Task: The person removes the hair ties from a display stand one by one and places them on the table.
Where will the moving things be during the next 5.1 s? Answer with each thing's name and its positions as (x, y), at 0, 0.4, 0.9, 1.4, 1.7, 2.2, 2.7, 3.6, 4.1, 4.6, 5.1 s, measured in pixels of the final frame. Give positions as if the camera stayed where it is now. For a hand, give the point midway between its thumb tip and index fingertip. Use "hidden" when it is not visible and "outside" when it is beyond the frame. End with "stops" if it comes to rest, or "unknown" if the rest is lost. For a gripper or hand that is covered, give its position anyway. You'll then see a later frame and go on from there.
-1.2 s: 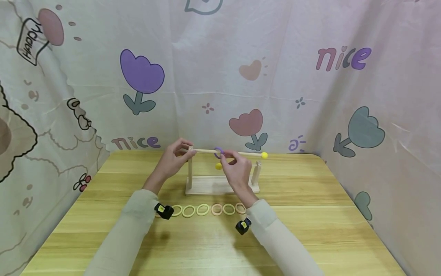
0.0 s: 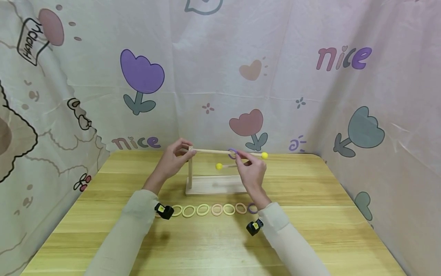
purple hair tie: (233, 153) (237, 154) (246, 155) (253, 155) (256, 155) (261, 157) (265, 157) (272, 157) (271, 166) (269, 174) (268, 181)
right hand: (234, 154) (239, 154) (247, 155) (254, 155) (258, 155) (263, 157) (267, 156) (275, 156) (274, 166) (272, 174) (271, 180)

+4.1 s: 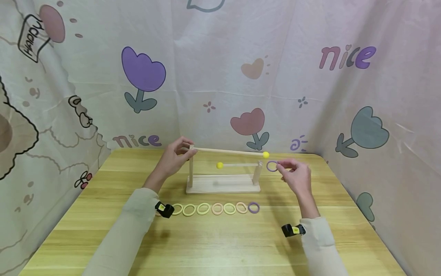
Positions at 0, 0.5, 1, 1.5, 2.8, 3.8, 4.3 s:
purple hair tie: (272, 166) (270, 174) (269, 181) (271, 187) (267, 199) (268, 202) (267, 205)
right hand: (275, 166) (274, 174) (272, 180) (271, 186) (265, 197) (265, 200) (264, 202)

